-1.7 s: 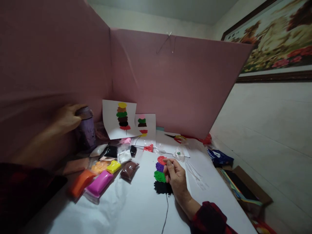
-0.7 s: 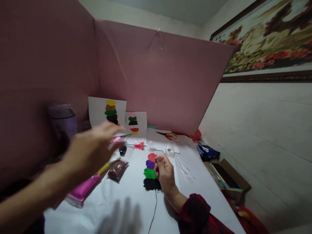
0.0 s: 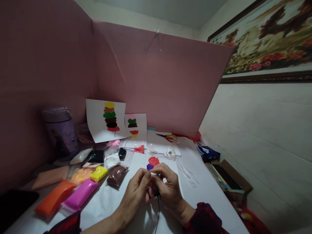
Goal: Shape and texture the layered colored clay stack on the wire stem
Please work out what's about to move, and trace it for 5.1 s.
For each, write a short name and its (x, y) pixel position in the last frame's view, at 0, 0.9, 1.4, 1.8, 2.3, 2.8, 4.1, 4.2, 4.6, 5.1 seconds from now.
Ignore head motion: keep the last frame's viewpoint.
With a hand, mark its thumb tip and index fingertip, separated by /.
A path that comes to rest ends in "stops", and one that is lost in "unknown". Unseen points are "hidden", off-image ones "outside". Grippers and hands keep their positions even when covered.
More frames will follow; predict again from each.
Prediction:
small white clay piece: (153, 174) (150, 175) (146, 174) (148, 174) (148, 175) (149, 176) (150, 174) (149, 175) (148, 175) (148, 177)
left hand: (153, 172)/(153, 183) (151, 171)/(147, 185) (152, 174)/(149, 182) (151, 171)/(151, 183) (153, 176)/(149, 178) (153, 176)/(151, 176) (152, 174)/(149, 175) (152, 177)/(148, 173) (152, 175)/(147, 173) (152, 175)/(148, 177)

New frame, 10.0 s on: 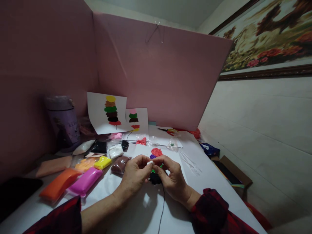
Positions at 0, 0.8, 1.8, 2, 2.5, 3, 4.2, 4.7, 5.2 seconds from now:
small white clay piece: (150, 163) (154, 162) (150, 162) (149, 162) (149, 162) (146, 156) (143, 159) (141, 159) (146, 160)
left hand: (156, 162)/(152, 165) (158, 160)/(153, 165) (159, 163)/(155, 162) (157, 162)/(155, 162) (156, 159)/(153, 161) (150, 153)/(148, 155) (153, 158)/(146, 155) (151, 156)/(146, 154) (153, 157)/(149, 157)
right hand: (155, 166)/(152, 164) (158, 164)/(154, 159) (155, 167)/(152, 164) (155, 167)/(151, 162) (173, 150)/(167, 150) (178, 146)/(173, 147) (176, 147)/(170, 149) (174, 147)/(169, 149) (173, 148)/(168, 149)

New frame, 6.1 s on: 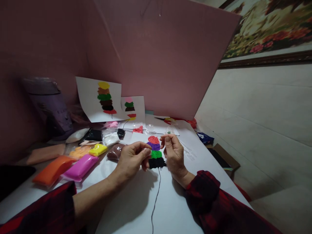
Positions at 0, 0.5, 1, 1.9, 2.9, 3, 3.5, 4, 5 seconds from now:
small white clay piece: (148, 150) (145, 151) (141, 146) (135, 140) (157, 174) (157, 174) (157, 175) (156, 171) (155, 163)
bag of red clay: (138, 129) (138, 129) (138, 129) (138, 129) (138, 129) (138, 129) (135, 130) (107, 125) (98, 137)
left hand: (153, 149)/(152, 150) (157, 151)/(150, 150) (150, 143)/(146, 144) (145, 137)/(142, 139) (162, 181)/(163, 182) (162, 182)/(163, 182) (160, 185)/(161, 185) unknown
right hand: (166, 136)/(161, 138) (165, 137)/(160, 140) (165, 138)/(160, 140) (164, 138)/(160, 141) (166, 136)/(165, 141) (162, 134)/(161, 138) (136, 128)/(136, 123) (122, 115)/(124, 114) (171, 129)/(170, 133)

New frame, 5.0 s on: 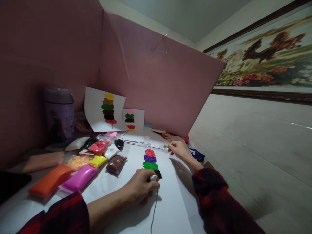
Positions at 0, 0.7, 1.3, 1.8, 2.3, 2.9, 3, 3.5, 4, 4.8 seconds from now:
small white clay piece: (154, 179) (153, 175) (153, 168) (141, 178) (151, 220) outside outside (157, 233) (151, 218) outside
left hand: (158, 184)/(158, 185) (161, 176)/(159, 180) (159, 169)/(153, 174) (145, 178)/(145, 182) (153, 218)/(155, 219) outside outside outside (151, 221)/(155, 222) outside
right hand: (168, 145)/(168, 149) (168, 155)/(164, 152) (163, 163)/(158, 162) (164, 164)/(159, 163) stops

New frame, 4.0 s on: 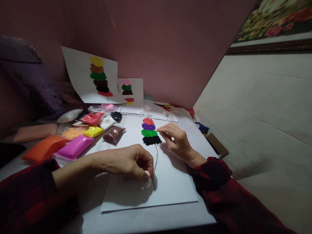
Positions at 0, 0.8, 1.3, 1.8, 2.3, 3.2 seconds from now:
small white clay piece: (147, 179) (150, 195) (153, 181) (150, 172) (146, 182) (142, 132)
left hand: (147, 182)/(151, 182) (147, 192)/(156, 201) (151, 182)/(157, 180) (152, 171)/(153, 169) (149, 182)/(152, 177) (145, 126)/(148, 125)
right hand: (162, 133)/(157, 133) (162, 132)/(156, 133) (162, 133)/(157, 133) (163, 131)/(158, 130) (163, 127)/(160, 127) (166, 126)/(162, 124)

